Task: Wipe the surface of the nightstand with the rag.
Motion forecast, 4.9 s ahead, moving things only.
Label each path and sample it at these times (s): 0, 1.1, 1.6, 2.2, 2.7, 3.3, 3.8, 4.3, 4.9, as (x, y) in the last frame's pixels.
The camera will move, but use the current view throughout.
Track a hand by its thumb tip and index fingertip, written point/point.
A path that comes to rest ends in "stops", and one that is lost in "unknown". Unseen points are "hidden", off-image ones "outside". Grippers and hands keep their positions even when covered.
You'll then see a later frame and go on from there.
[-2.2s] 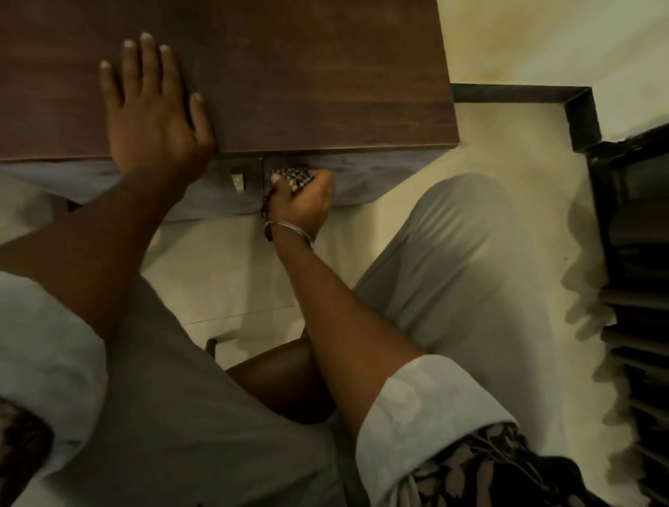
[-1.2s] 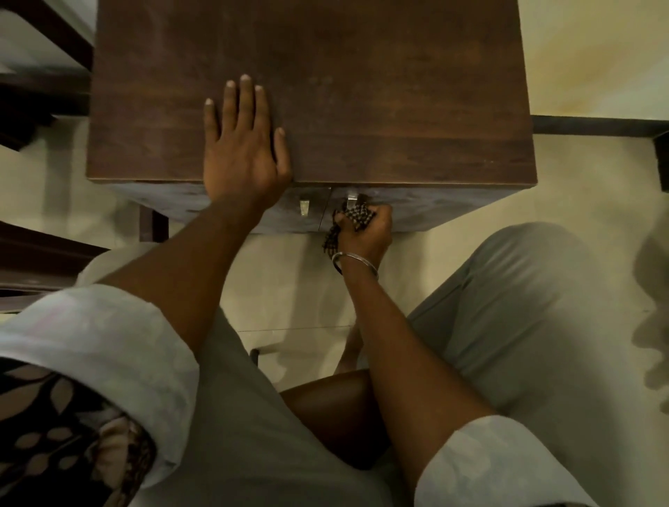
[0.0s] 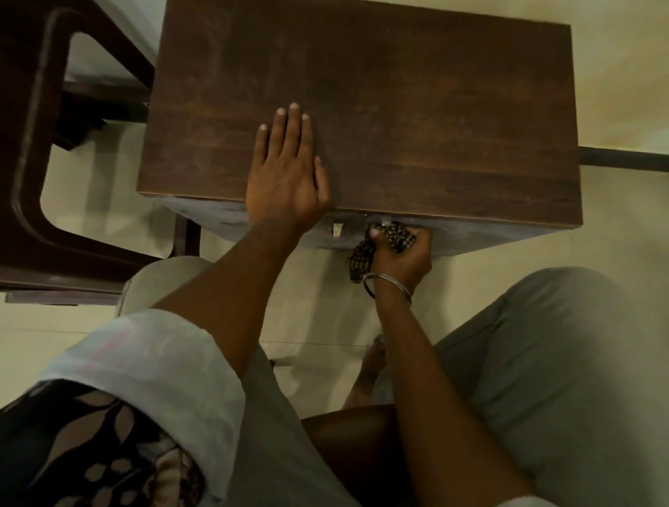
black and white checkered rag: (383, 240) (336, 236) stops
right hand: (372, 229)/(399, 230) (326, 225)/(355, 224) (328, 233)/(355, 230) (325, 227)/(354, 227) (326, 226)/(352, 224) (329, 230)/(354, 224) (329, 231)/(352, 228) (322, 228)/(350, 215) (321, 234)/(339, 226)

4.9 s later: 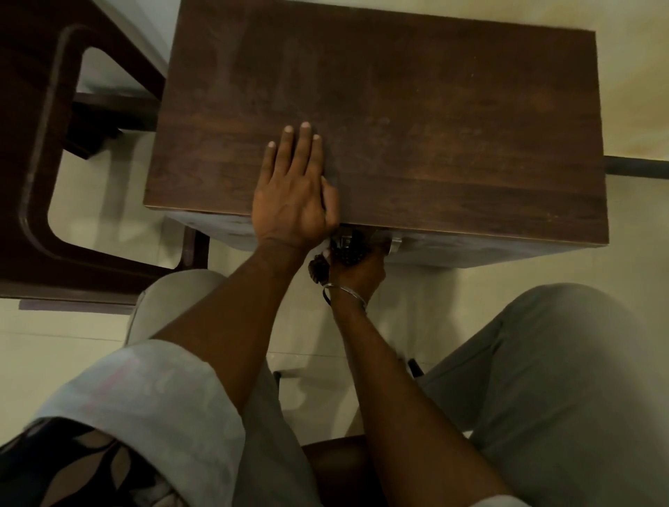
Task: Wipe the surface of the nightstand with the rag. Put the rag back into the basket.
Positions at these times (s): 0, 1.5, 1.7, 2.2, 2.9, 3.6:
black and white checkered rag: (343, 250) (393, 253) (390, 256) (390, 244) (442, 156) (444, 69)
left hand: (326, 174)/(310, 134) (326, 174)/(312, 133) (326, 174)/(310, 134) (329, 174)/(317, 133) (339, 147)/(328, 105) (228, 76)/(217, 27)
right hand: (330, 248)/(349, 240) (379, 243)/(405, 244) (378, 248)/(401, 246) (386, 233)/(411, 236) (435, 150)/(479, 115) (440, 78)/(478, 10)

